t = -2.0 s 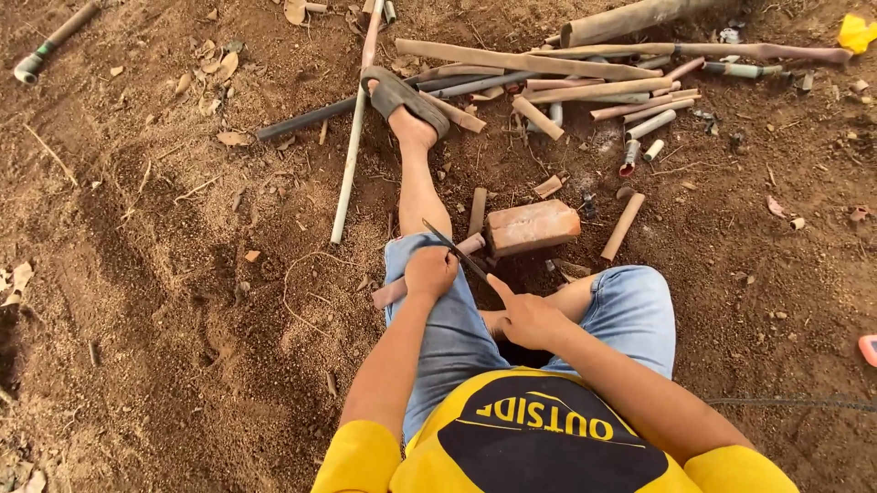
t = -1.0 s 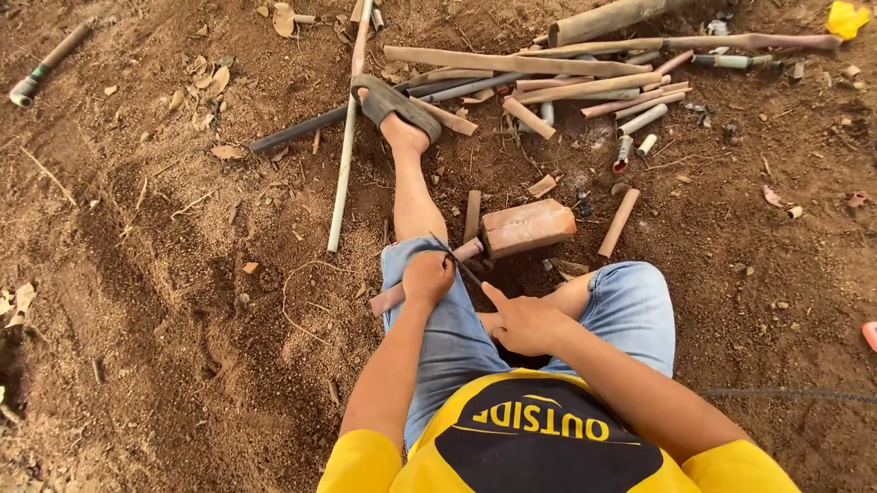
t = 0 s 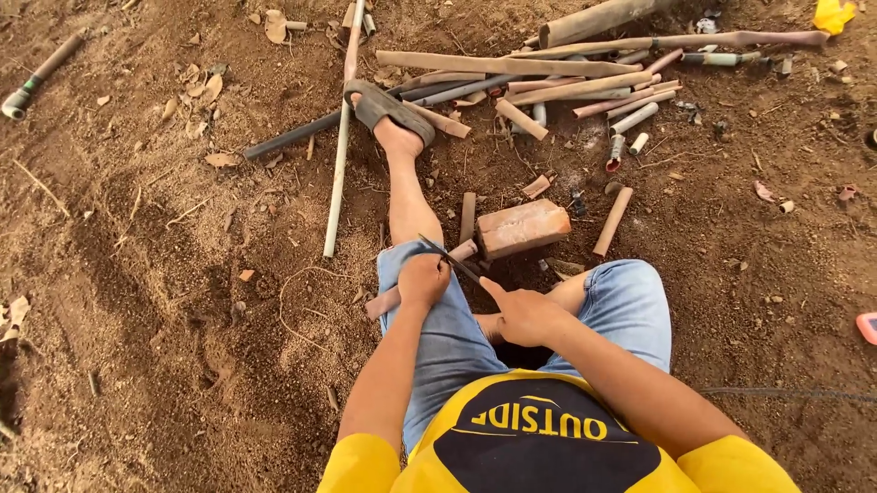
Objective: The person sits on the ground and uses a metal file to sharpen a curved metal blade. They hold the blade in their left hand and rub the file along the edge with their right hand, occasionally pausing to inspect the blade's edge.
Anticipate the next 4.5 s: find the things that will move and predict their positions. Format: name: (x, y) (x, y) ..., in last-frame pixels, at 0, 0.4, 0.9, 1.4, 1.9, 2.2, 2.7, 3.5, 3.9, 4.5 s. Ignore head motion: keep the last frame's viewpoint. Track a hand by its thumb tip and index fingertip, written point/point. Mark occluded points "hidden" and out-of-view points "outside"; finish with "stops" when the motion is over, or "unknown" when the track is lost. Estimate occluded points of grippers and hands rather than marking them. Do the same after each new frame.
metal file: (456, 263) (457, 262) (454, 260) (456, 263) (459, 265) (458, 263) (459, 267) (459, 265) (470, 271) (496, 275)
right hand: (504, 314)/(486, 279) (503, 313)/(486, 279) (501, 314)/(486, 278) (505, 316)/(489, 279) (500, 321)/(487, 283) (502, 315)/(490, 278) (501, 319)/(487, 281) (502, 321)/(490, 282) (513, 330)/(504, 289) (533, 320)/(535, 295)

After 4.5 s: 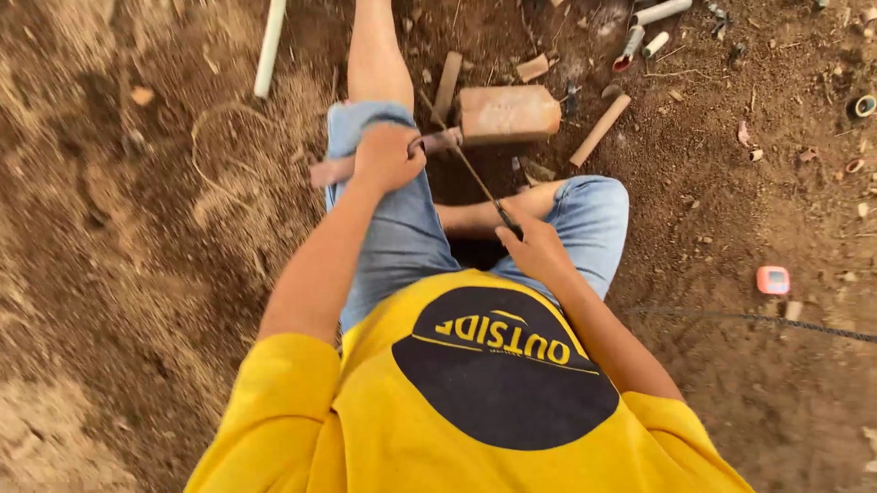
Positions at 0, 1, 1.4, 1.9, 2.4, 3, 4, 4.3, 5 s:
metal file: (470, 167) (462, 177) (453, 173) (449, 160) (446, 154) (450, 159) (455, 179) stops
curved blade with pinkish wooden handle: (388, 156) (399, 163) (397, 163) (388, 158) (388, 164) (390, 171) (398, 178) stops
left hand: (417, 149)/(406, 157) (422, 153)/(418, 155) (423, 145)/(415, 152) (413, 137)/(404, 148) (416, 144)/(407, 154) (417, 154)/(408, 158) (433, 173)/(423, 156) (430, 161)/(421, 161) (422, 149)/(415, 157)
right hand: (501, 228)/(506, 198) (507, 248)/(496, 207) (497, 253)/(487, 205) (493, 230)/(467, 187) (486, 224)/(465, 183) (476, 239)/(454, 225) (496, 250)/(492, 218) (503, 253)/(489, 212) (506, 255)/(488, 212)

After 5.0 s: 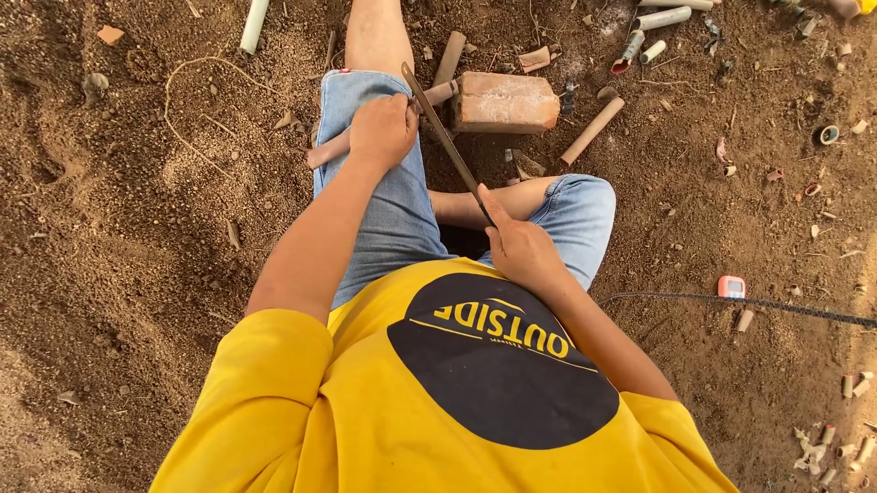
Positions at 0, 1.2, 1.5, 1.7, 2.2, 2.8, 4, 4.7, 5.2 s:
metal file: (447, 144) (436, 117) (437, 121) (435, 117) (433, 121) (435, 127) (437, 126) (429, 117) (424, 112)
right hand: (494, 231)/(481, 185) (485, 198)/(470, 152) (480, 201)/(469, 157) (476, 195)/(466, 154) (475, 200)/(465, 157) (476, 207)/(467, 163) (480, 204)/(469, 162) (465, 193)/(456, 152) (455, 194)/(448, 152)

